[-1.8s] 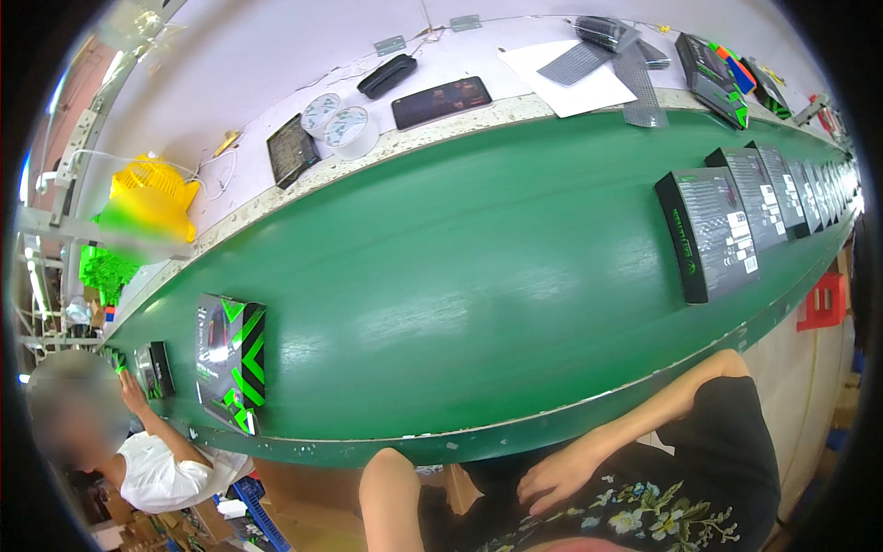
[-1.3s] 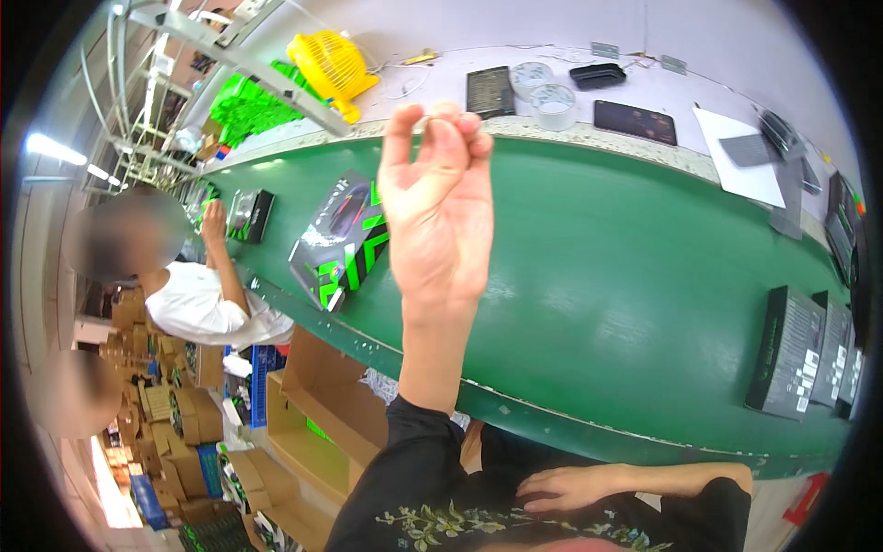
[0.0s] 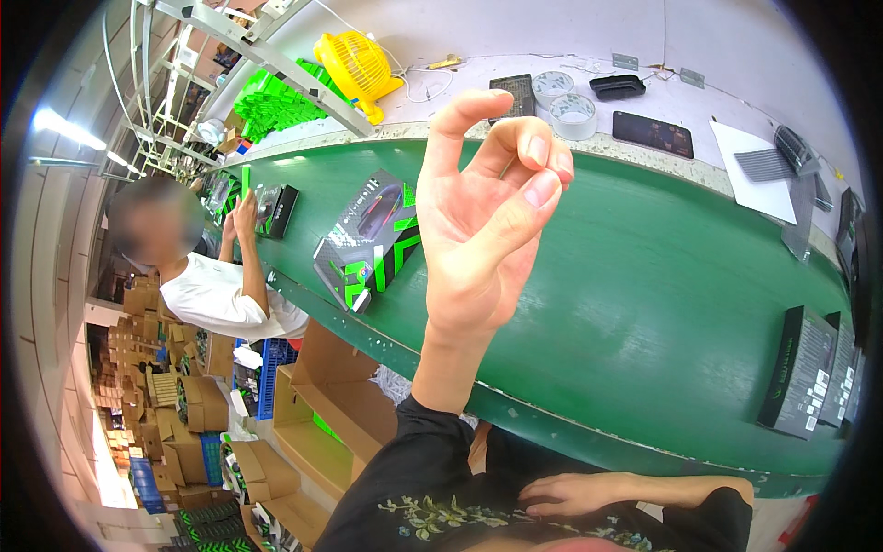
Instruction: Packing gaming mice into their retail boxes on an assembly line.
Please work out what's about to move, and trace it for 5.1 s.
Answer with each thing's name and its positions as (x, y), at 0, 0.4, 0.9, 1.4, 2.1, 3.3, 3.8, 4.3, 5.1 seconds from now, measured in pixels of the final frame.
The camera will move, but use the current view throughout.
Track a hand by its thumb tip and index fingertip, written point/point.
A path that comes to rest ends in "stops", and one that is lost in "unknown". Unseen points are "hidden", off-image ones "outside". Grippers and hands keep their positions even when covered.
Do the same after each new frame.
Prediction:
left hand: (551, 203)/(486, 80) (562, 213)/(492, 86) (554, 220)/(498, 92) (546, 221)/(473, 90) (486, 225)/(405, 71) outside outside outside/(742, 547) outside
right hand: (531, 513)/(522, 497) (531, 513)/(520, 497) (531, 513)/(521, 499) (529, 510)/(521, 497) (530, 512)/(521, 498) (543, 507)/(530, 493) (571, 512)/(553, 496) (560, 496)/(532, 484) (541, 497)/(499, 486)

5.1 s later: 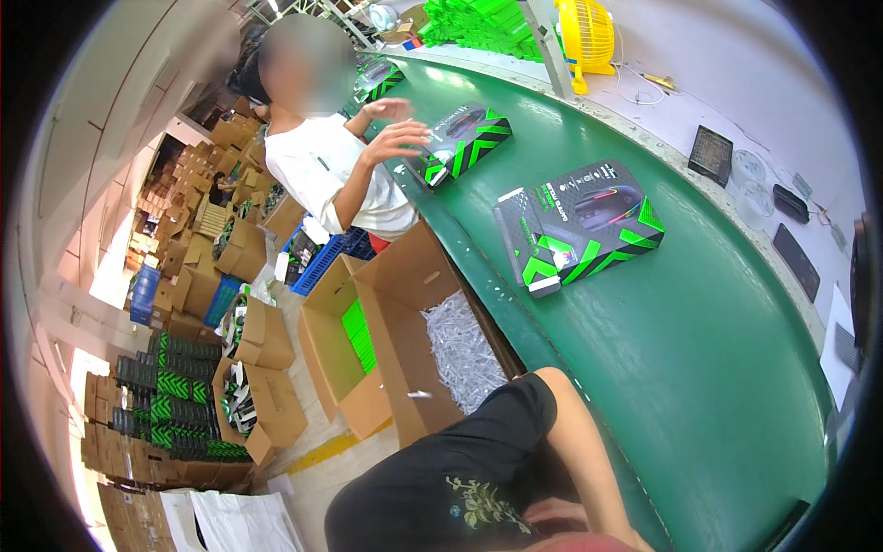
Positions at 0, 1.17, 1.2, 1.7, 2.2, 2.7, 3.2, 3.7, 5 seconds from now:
black and green gaming mouse box: (582, 224) (635, 266) (633, 264) (634, 271) (636, 273) (642, 273) (643, 277) (649, 286) (662, 294)
right hand: (551, 514)/(520, 485) (692, 328)/(694, 300) (693, 321)/(692, 297) (682, 329)/(688, 329) (690, 329)/(693, 329) (700, 331)/(705, 327) (694, 337)/(699, 333) (717, 377)/(721, 374) (745, 333)/(743, 304)

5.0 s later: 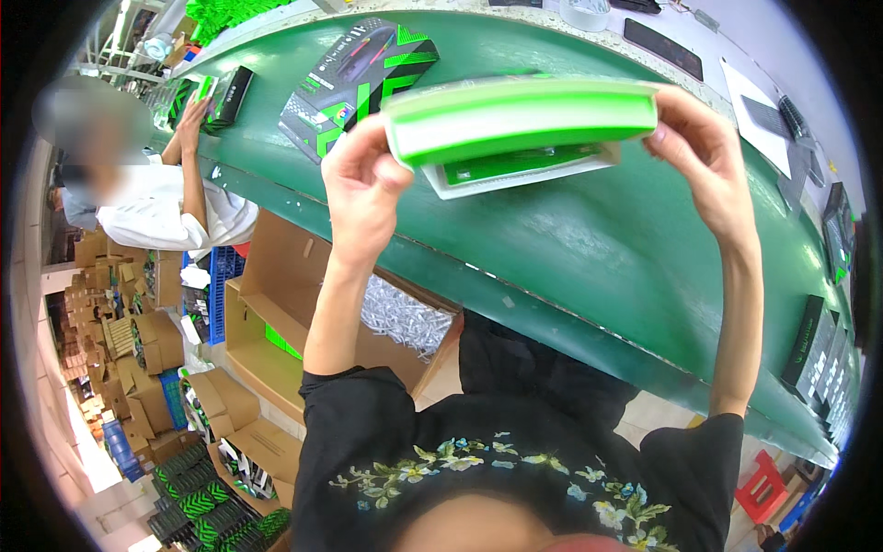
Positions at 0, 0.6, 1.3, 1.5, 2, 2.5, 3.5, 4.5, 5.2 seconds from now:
black and green gaming mouse box: (521, 135) (589, 140) (602, 168) (602, 167) (613, 173) (631, 164) (802, 259) (813, 259) (813, 259)
black and green gaming mouse box: (356, 83) (356, 83) (356, 83) (356, 83) (356, 83) (356, 83) (389, 90) (545, 154) (556, 154)
left hand: (397, 166)/(413, 119) (455, 93)/(466, 43) (497, 206)/(515, 168) (523, 204)/(528, 155) (542, 205)/(530, 115) (522, 187)/(522, 140) (343, 82)/(320, 72) (450, 209)/(444, 194) (454, 204)/(450, 201)
right hand: (651, 133)/(631, 103) (732, 153)/(699, 101) (720, 235)/(697, 182) (689, 235)/(694, 169) (696, 231)/(678, 165) (721, 220)/(688, 132) (777, 212)/(783, 162) (620, 228)/(627, 225) (626, 234)/(630, 228)

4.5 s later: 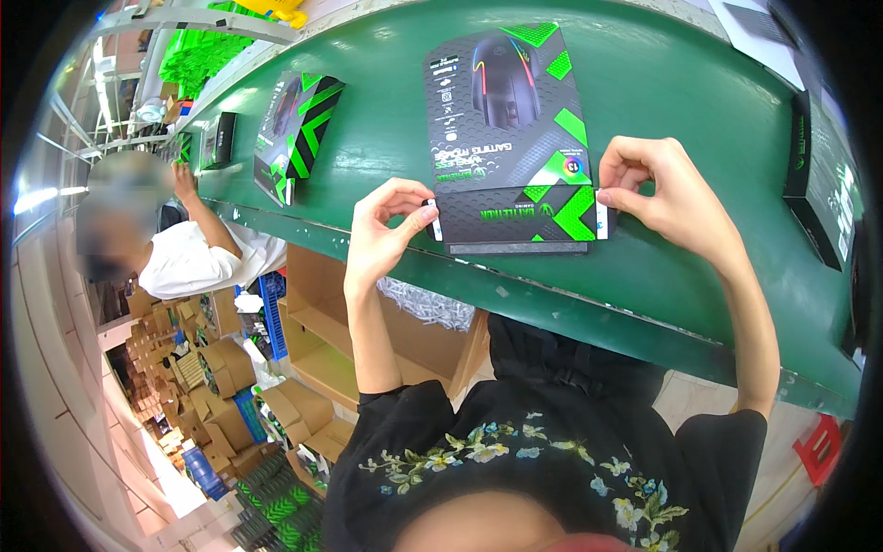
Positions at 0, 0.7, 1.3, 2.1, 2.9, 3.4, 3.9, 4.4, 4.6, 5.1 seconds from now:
black and green gaming mouse box: (508, 135) (518, 133) (520, 146) (546, 143) (500, 118) (485, 122) (526, 177) (539, 182) (529, 182) (496, 172)
left hand: (437, 210)/(430, 196) (442, 203)/(436, 202) (356, 287)/(354, 288) (508, 226)/(528, 198) (339, 152)/(340, 77) (356, 173)/(363, 101) (444, 211)/(481, 214) (525, 238)/(493, 185) (522, 216)/(465, 140) (437, 260)/(413, 132)
right hand: (607, 195)/(615, 189) (616, 199)/(620, 192) (599, 303)/(598, 291) (676, 238)/(662, 174) (717, 112)/(679, 49) (713, 109)/(661, 52) (760, 122)/(704, 117) (698, 195)/(693, 105) (699, 161)/(679, 89) (699, 189)/(632, 112)

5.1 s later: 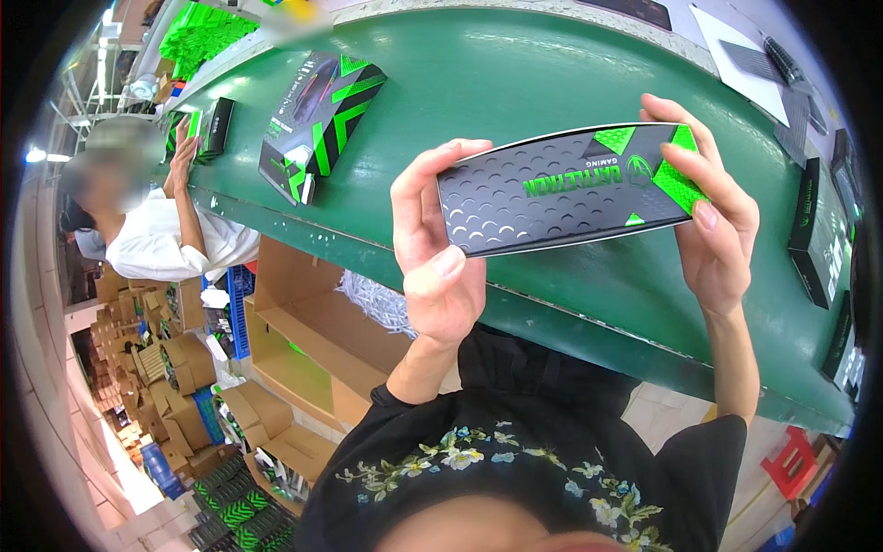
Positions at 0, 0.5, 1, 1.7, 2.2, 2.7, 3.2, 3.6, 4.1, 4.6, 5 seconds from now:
black and green gaming mouse box: (566, 188) (624, 171) (754, 216) (822, 253) (798, 253) stops
black and green gaming mouse box: (322, 124) (322, 124) (317, 122) (418, 118) (474, 129) (486, 142) (490, 144) (508, 145) (508, 145) (517, 146) (565, 157)
left hand: (459, 269)/(442, 135) (555, 221)/(493, 158) (284, 136)/(269, 121) (389, 162)/(343, 144) (420, 201)/(412, 193) (420, 212)/(416, 204) (363, 293)/(356, 292) (315, 316)/(314, 317) (367, 227)/(365, 188) (451, 242)/(482, 208) (346, 205)/(389, 105)
right hand: (708, 222)/(654, 147) (635, 213)/(660, 112) (806, 134)/(814, 110) (740, 156)/(745, 123) (586, 170)/(584, 158) (592, 184)/(603, 178) (603, 189)/(612, 179) (633, 205)/(637, 192) (573, 219)/(550, 158) (613, 252)/(600, 156) (724, 180)/(717, 126)

